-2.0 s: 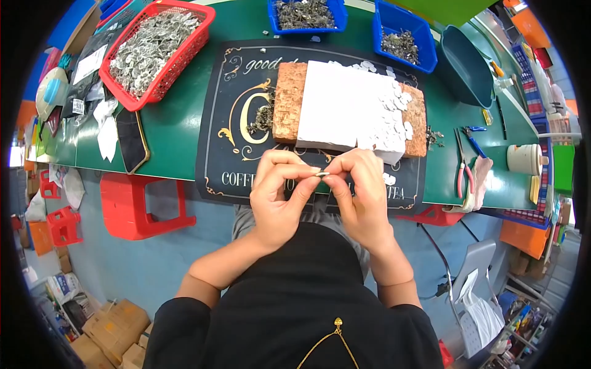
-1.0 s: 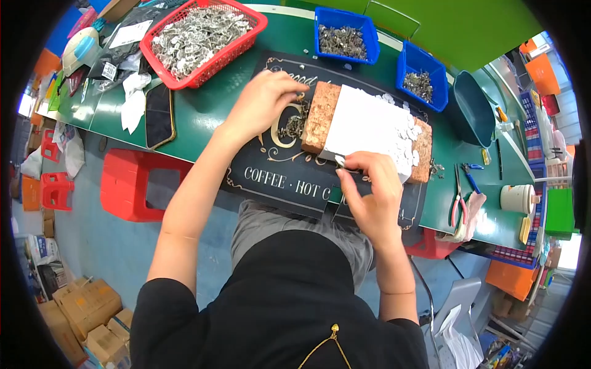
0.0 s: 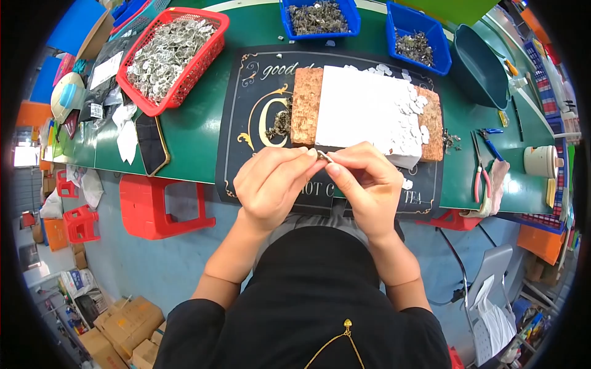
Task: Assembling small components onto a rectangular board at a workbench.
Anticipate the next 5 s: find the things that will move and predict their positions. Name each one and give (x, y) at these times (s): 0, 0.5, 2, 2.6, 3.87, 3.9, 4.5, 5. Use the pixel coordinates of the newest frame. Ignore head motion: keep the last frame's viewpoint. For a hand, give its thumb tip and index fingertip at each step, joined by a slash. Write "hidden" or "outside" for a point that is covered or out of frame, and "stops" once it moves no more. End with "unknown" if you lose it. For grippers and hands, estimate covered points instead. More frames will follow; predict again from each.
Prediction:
small white flat piece: (324, 156) (324, 159) (329, 141) hidden hidden hidden hidden hidden
small metal clip: hidden hidden hidden hidden (427, 156) (427, 157) (392, 171) (375, 173)
left hand: (320, 162)/(312, 153) (317, 162)/(319, 149) (322, 143)/(324, 127) (150, 82)/(143, 77) (377, 128)/(376, 125) (375, 132)/(374, 129) (361, 172)/(356, 167) (368, 178)/(366, 168)
right hand: (329, 167)/(331, 155) (330, 172)/(333, 162) (344, 146)/(344, 142) (461, 146)/(464, 136) (428, 159)/(427, 142) (429, 160)/(428, 143) (392, 171)/(391, 161) (368, 179)/(380, 171)

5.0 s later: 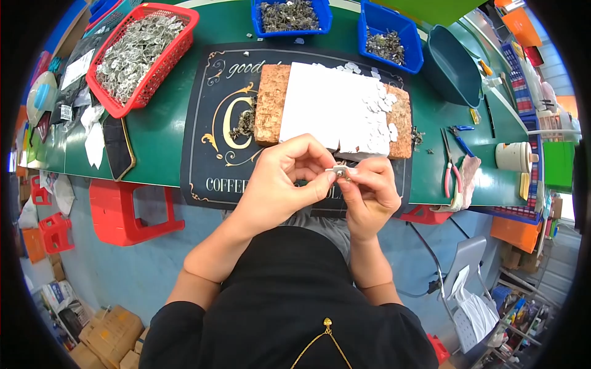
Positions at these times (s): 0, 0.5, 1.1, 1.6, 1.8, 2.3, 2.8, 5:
small white flat piece: (336, 170) (337, 172) (333, 174) (317, 184) (317, 191) (316, 183) (309, 149) (302, 165)
small metal clip: (342, 173) (344, 178) (334, 180) (323, 192) hidden hidden hidden hidden
left hand: (334, 177)/(333, 168) (331, 181)/(331, 172) (329, 184)/(325, 173) (315, 191)/(312, 180) (313, 197)/(312, 188) (307, 189)/(306, 180) (301, 153)/(306, 119) (295, 174)/(291, 168)
right hand: (335, 178)/(347, 171) (335, 180)/(345, 176) (333, 181)/(339, 176) (326, 197)/(329, 181) (323, 199)/(327, 191) (315, 193)/(321, 179) (319, 156)/(320, 153) (311, 173)/(307, 162)

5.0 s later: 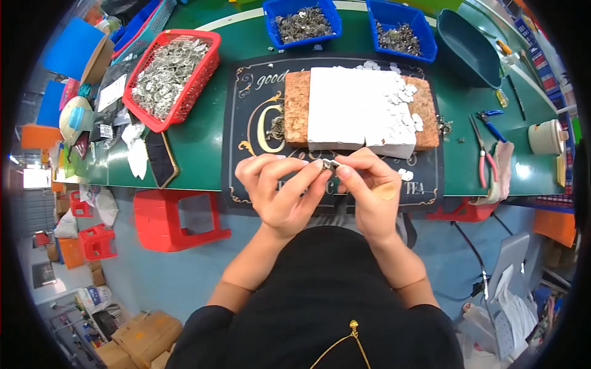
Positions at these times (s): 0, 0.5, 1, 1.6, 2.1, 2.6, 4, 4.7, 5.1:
small white flat piece: (330, 163) (323, 162) (321, 160) (337, 170) (332, 177) (324, 149) hidden hidden hidden
small white flat piece: (404, 174) (404, 174) (404, 174) (404, 174) (404, 174) hidden hidden (395, 175) (389, 194)
left hand: (325, 173)/(319, 166) (317, 164)/(312, 164) (321, 165)/(322, 153) (330, 185)/(330, 165) (326, 181)/(325, 171) (323, 159)/(314, 133) (170, 97)/(162, 86) (373, 180)/(381, 167) (380, 207)/(391, 189)
right hand: (339, 170)/(334, 160) (331, 173)/(334, 165) (335, 165)/(336, 161) (346, 176)/(344, 173) (338, 189)/(341, 180) (341, 152)/(340, 148) (388, 176)/(391, 152) (403, 183)/(409, 174) (443, 146)/(447, 140)

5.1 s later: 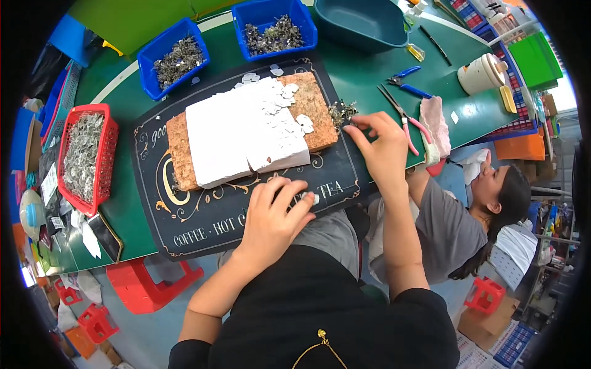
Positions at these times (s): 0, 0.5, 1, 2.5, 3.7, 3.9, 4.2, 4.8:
small white flat piece: (313, 198) (277, 187) (259, 194) (244, 215) (220, 203) (226, 215) (212, 207) (196, 211)
small metal clip: hidden (313, 174) (270, 182) hidden hidden hidden hidden hidden
left hand: (307, 215)/(309, 196) (276, 194)/(278, 179) (265, 203)/(263, 185) (248, 219)/(247, 211) (172, 189)/(166, 178) (185, 192)/(177, 186) (182, 196)/(176, 193) (208, 215)/(193, 213)
right hand: (357, 128)/(360, 120) (317, 176)/(312, 165) (276, 193)/(270, 186) (256, 218)/(259, 211) (245, 196)/(238, 191) (244, 207)/(230, 197) (230, 208)/(222, 199) (214, 210)/(211, 202)

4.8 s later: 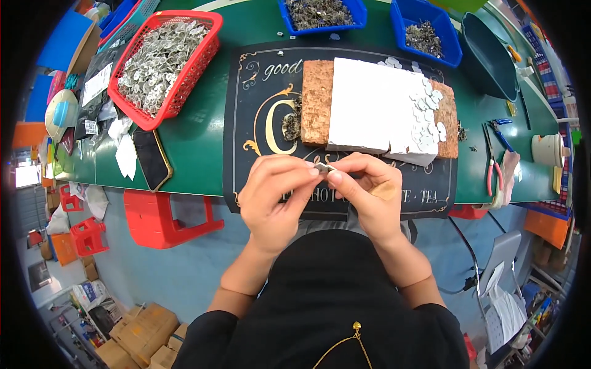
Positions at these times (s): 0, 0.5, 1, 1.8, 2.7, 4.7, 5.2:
small white flat piece: (324, 168) (327, 168) (327, 178) (351, 147) (352, 146) hidden hidden
left hand: (319, 176)/(310, 168) (316, 172)/(319, 165) (322, 182)/(321, 167) (342, 156)/(336, 127) (346, 154)/(343, 134) (405, 153)/(414, 141) (394, 182)/(395, 167)
right hand: (331, 173)/(329, 164) (330, 176)/(332, 168) (334, 185)/(338, 179) (364, 157)/(368, 152) (365, 149)/(370, 142) (466, 158)/(470, 152) (452, 175)/(455, 166)

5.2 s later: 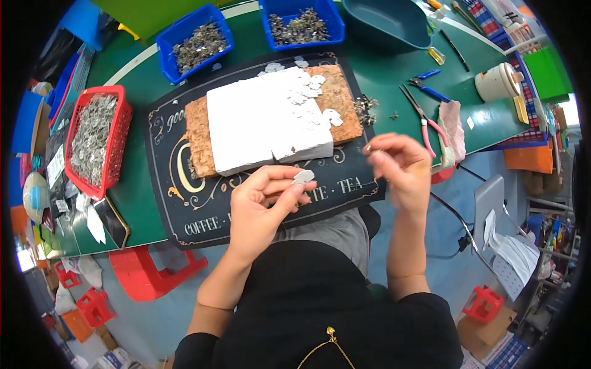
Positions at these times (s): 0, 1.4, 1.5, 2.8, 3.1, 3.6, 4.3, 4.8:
small white flat piece: (304, 176) (283, 187) (281, 186) (251, 193) (237, 188) (233, 185) (229, 186) (234, 193)
small metal clip: hidden hidden hidden (197, 166) (204, 173) (221, 191) hidden hidden
left hand: (298, 185)/(298, 169) (279, 195)/(273, 186) (273, 193)/(265, 183) (192, 170)/(190, 166) (179, 180)/(180, 179) (220, 198)/(211, 192) (222, 190)/(217, 192) (227, 196)/(225, 183)
right hand: (370, 154)/(370, 145) (285, 194)/(289, 186) (284, 188)/(288, 181) (262, 193)/(253, 185) (246, 196)/(238, 185) (239, 193)/(235, 182) (236, 197)/(234, 188) (244, 200)/(241, 194)

